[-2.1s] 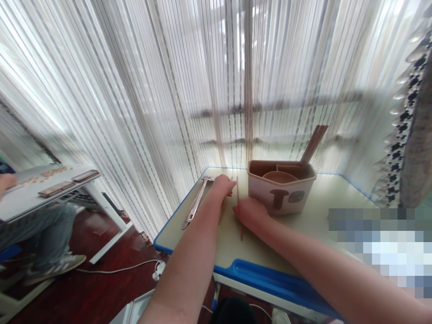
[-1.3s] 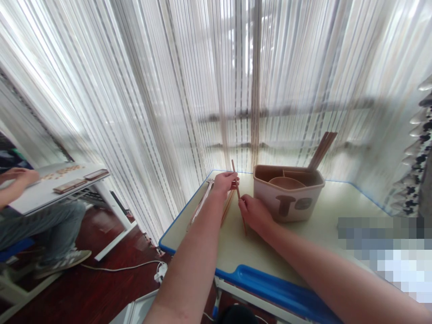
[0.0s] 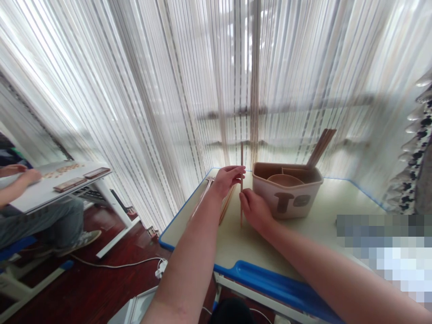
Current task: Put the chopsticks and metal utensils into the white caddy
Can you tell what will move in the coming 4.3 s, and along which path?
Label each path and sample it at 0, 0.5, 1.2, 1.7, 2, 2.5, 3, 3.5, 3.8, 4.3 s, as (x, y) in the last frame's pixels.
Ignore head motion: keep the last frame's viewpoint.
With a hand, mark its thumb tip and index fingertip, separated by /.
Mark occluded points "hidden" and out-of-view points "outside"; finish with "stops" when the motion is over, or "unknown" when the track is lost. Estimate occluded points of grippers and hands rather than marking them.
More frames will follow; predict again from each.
wooden chopstick: (242, 184) (245, 172) (315, 116) (310, 119) (318, 119) (312, 117) (310, 138) (318, 149) stops
left hand: (244, 168)/(245, 168) (242, 149)/(241, 147) (325, 106)/(318, 103) (318, 116)/(312, 114) (323, 119)/(319, 116) (318, 117)/(314, 114) (311, 144)/(307, 142) (306, 160)/(308, 160) (312, 158)/(313, 159) (317, 158)/(316, 158)
right hand: (242, 194)/(240, 199) (250, 176)/(252, 187) (319, 137)/(316, 145) (310, 142)/(306, 148) (312, 141)/(309, 147) (312, 140)/(310, 147) (333, 139)/(329, 145) (338, 128)/(328, 125) (335, 130)/(325, 128) (333, 129)/(321, 127)

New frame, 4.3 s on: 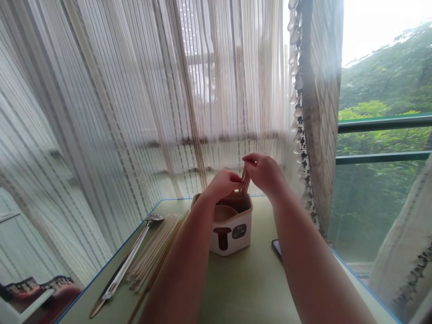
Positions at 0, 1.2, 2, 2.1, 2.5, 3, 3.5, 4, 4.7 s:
wooden chopstick: hidden (160, 248) (186, 238) (185, 238) (173, 233) (170, 229) (169, 233) (173, 230) (170, 222)
left hand: (244, 186)/(245, 185) (158, 223)/(162, 217) (169, 221)/(171, 226) (168, 222)/(170, 225) (165, 214)/(168, 219) (167, 215)/(167, 214) (168, 214)/(167, 212) (171, 214)/(169, 210) (167, 208)/(165, 204)
right hand: (249, 161)/(243, 159) (168, 262)/(158, 256) (179, 263)/(178, 256) (182, 262)/(178, 251) (174, 258)/(171, 252) (173, 256)/(171, 254) (170, 254)/(169, 251) (174, 247)/(173, 249) (172, 240)/(173, 248)

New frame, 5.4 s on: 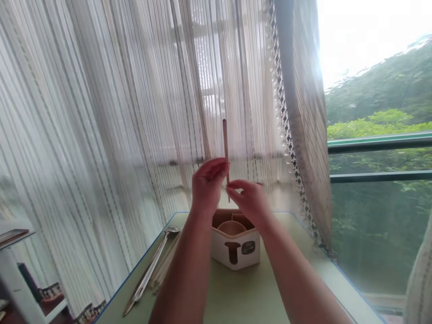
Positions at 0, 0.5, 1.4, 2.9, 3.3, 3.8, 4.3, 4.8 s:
wooden chopstick: (227, 160) (240, 176) (253, 193) hidden hidden hidden hidden hidden
wooden chopstick: hidden hidden hidden hidden hidden (177, 261) (186, 256) (188, 260)
left hand: (229, 168)/(225, 161) (243, 180)/(240, 175) (254, 200)/(252, 197) (245, 204)/(240, 204) (182, 245)/(179, 243) (167, 284)/(169, 283) (167, 281)/(169, 279) (172, 279)/(174, 277)
right hand: (230, 188)/(227, 188) (246, 199)/(246, 201) (263, 176)/(256, 173) (259, 182)/(252, 178) (203, 214)/(198, 202) (190, 264)/(186, 262) (195, 254)/(192, 257) (196, 249)/(192, 246)

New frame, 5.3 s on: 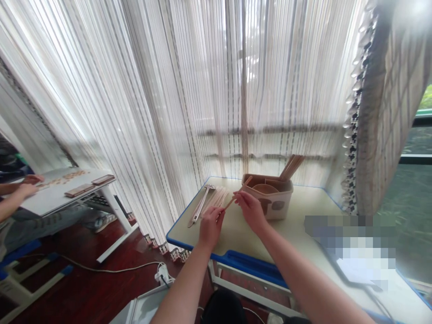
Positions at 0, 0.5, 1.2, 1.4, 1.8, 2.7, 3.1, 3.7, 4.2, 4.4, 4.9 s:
wooden chopstick: (234, 198) (267, 145) (280, 153) (285, 156) (288, 164) (289, 167) hidden hidden hidden hidden hidden
left hand: (224, 213)/(226, 211) (262, 163)/(263, 162) (275, 174)/(277, 175) (279, 176)/(280, 177) (280, 176)/(283, 176) (285, 177)/(285, 177) (286, 178)/(287, 178) (286, 180)/(284, 173) (220, 206)/(218, 200) (207, 214)/(205, 207) (198, 217)/(197, 215)
right hand: (237, 196)/(233, 195) (270, 147)/(265, 147) (282, 151)/(286, 135) (289, 149)/(293, 132) (306, 149)/(295, 147) (306, 155)/(298, 152) (305, 159)/(301, 157) (299, 160)/(299, 159) (257, 173)/(253, 167) (236, 193)/(234, 187) (224, 216)/(222, 212)

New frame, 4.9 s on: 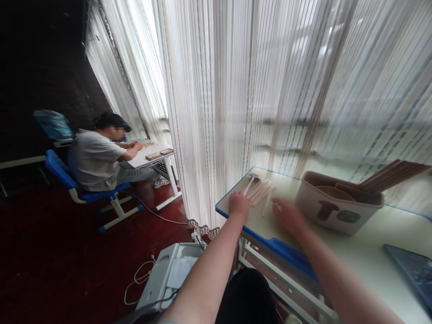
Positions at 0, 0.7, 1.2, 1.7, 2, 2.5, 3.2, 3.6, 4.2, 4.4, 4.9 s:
metal slotted ladle: (248, 186) (249, 187) (250, 189) (255, 189) (256, 190) (253, 188) (252, 188) (252, 189) (253, 186) (253, 187) (269, 190)
left hand: (246, 198)/(244, 196) (243, 196)/(242, 196) (247, 198)/(242, 198) (249, 198)/(249, 196) (251, 198)/(248, 199) (245, 195)/(245, 196) (243, 195)/(243, 195) (243, 194)/(243, 195) (243, 193)/(244, 194) (243, 194)/(244, 194) (253, 198)/(253, 198)
right hand: (275, 205)/(271, 201) (279, 206)/(276, 206) (279, 207)/(277, 207) (279, 207)/(277, 208) (279, 207)/(276, 208) (278, 207)/(276, 208) (278, 207)/(275, 208) (278, 207)/(275, 208) (280, 206)/(276, 205) (280, 206)/(277, 206) (283, 196)/(279, 199)

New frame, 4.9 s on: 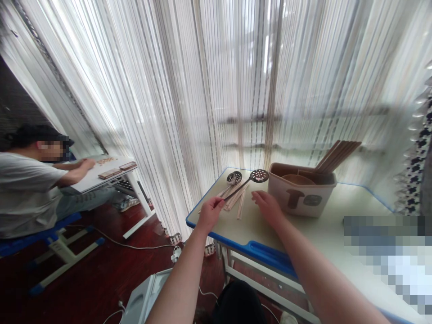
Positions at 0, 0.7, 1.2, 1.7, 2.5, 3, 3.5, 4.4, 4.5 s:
metal slotted ladle: (240, 188) (248, 197) (250, 194) (279, 177) (373, 143) (375, 139) (353, 150) (347, 174) (340, 175)
left hand: (224, 201)/(225, 200) (231, 209)/(233, 206) (233, 210)/(234, 203) (261, 199)/(262, 193) (335, 175)/(333, 172) (343, 170)/(343, 167) (338, 179)/(339, 176) (327, 180)/(331, 183) (321, 180)/(326, 183)
right hand: (253, 192)/(251, 196) (255, 190)/(250, 192) (256, 188)/(250, 189) (284, 174)/(277, 175) (374, 136)/(367, 142) (380, 129)/(373, 133) (350, 147)/(356, 153) (348, 172)/(345, 168) (340, 173)/(336, 170)

